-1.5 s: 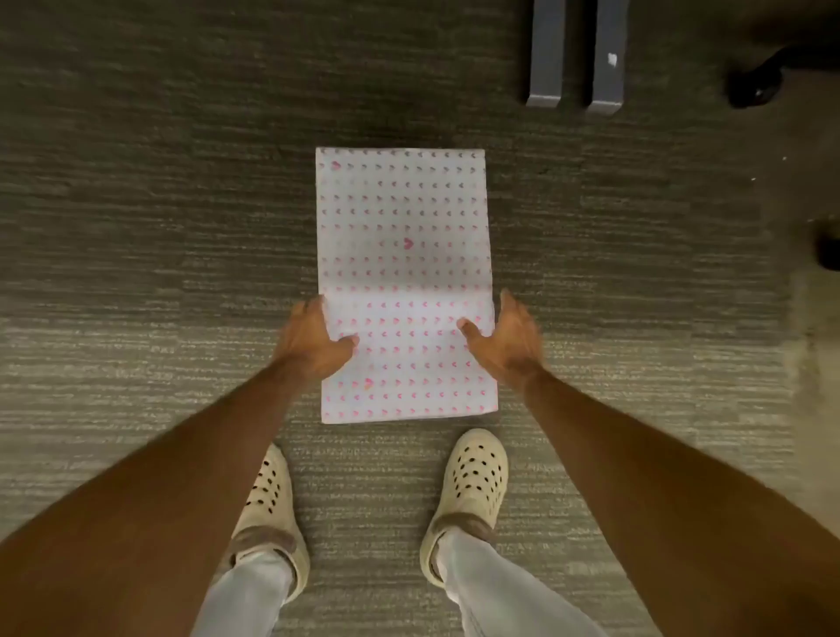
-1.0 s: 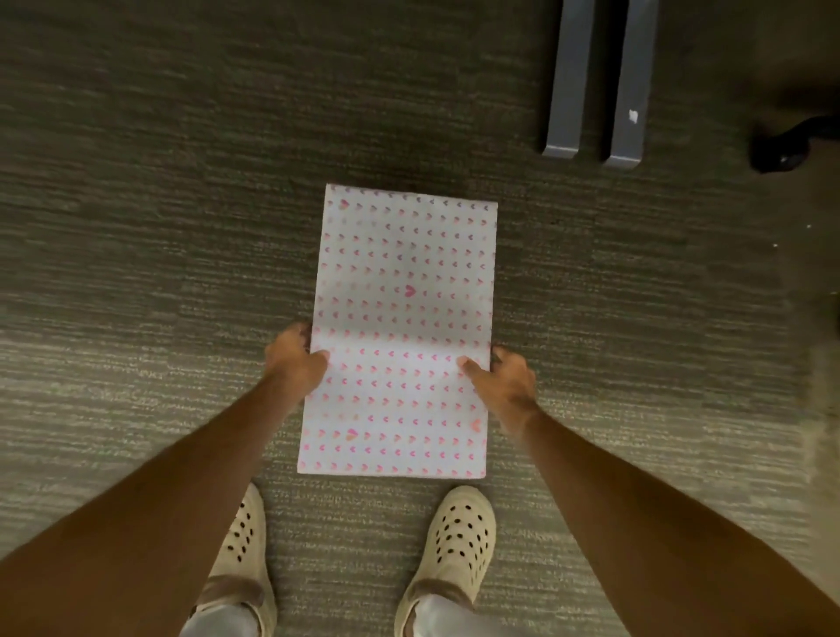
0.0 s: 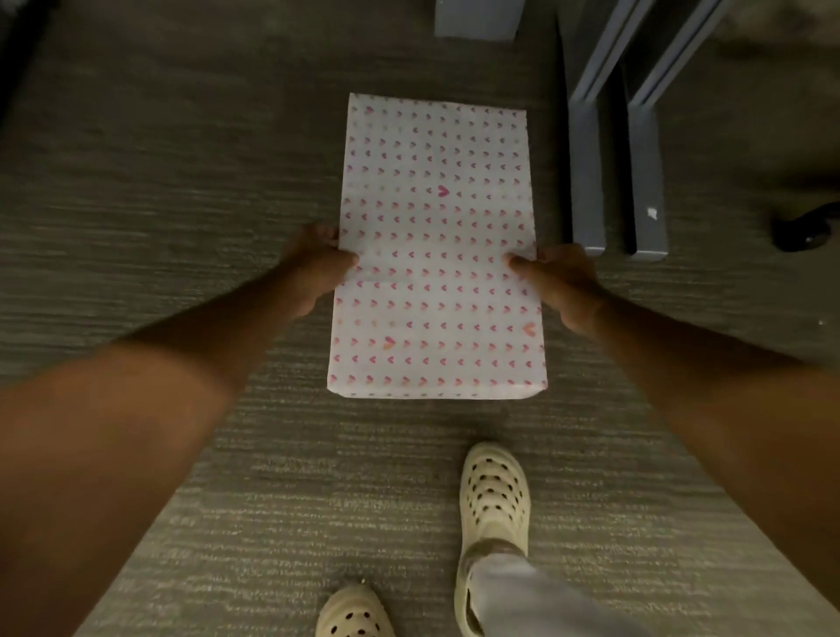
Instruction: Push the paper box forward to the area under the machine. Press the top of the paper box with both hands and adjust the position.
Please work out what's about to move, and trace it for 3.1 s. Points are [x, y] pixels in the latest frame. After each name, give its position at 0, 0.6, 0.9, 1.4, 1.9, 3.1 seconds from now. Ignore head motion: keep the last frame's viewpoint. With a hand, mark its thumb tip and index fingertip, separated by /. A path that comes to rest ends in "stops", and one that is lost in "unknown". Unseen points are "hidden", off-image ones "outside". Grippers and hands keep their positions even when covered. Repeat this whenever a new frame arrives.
pink heart-patterned paper box: [438, 244] [437, 175] [436, 167] [438, 175] stops
left hand: [359, 249]/[349, 231] [369, 172]/[372, 165] [369, 165]/[368, 159] [378, 178]/[369, 165] [428, 157]/[390, 79] [428, 165]/[391, 84]
right hand: [505, 252]/[510, 256] [489, 173]/[502, 175] [486, 161]/[501, 166] [485, 173]/[498, 182] [464, 157]/[509, 89] [469, 155]/[515, 81]

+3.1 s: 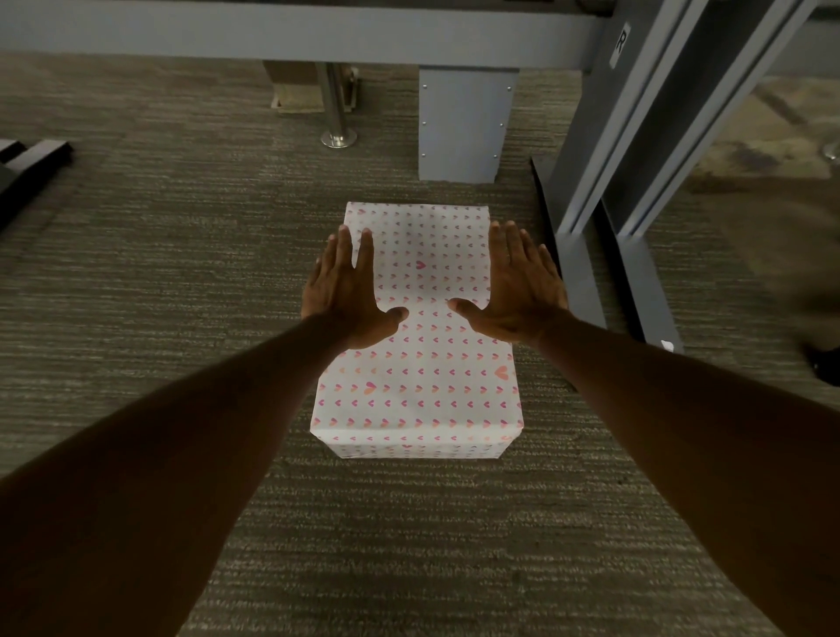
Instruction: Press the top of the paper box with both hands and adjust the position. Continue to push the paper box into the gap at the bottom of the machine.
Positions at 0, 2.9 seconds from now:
pink heart-patterned paper box: [417, 322] [519, 273]
left hand: [405, 307]/[362, 226] [468, 270]/[439, 250]
right hand: [451, 296]/[497, 221] [559, 266]/[576, 259]

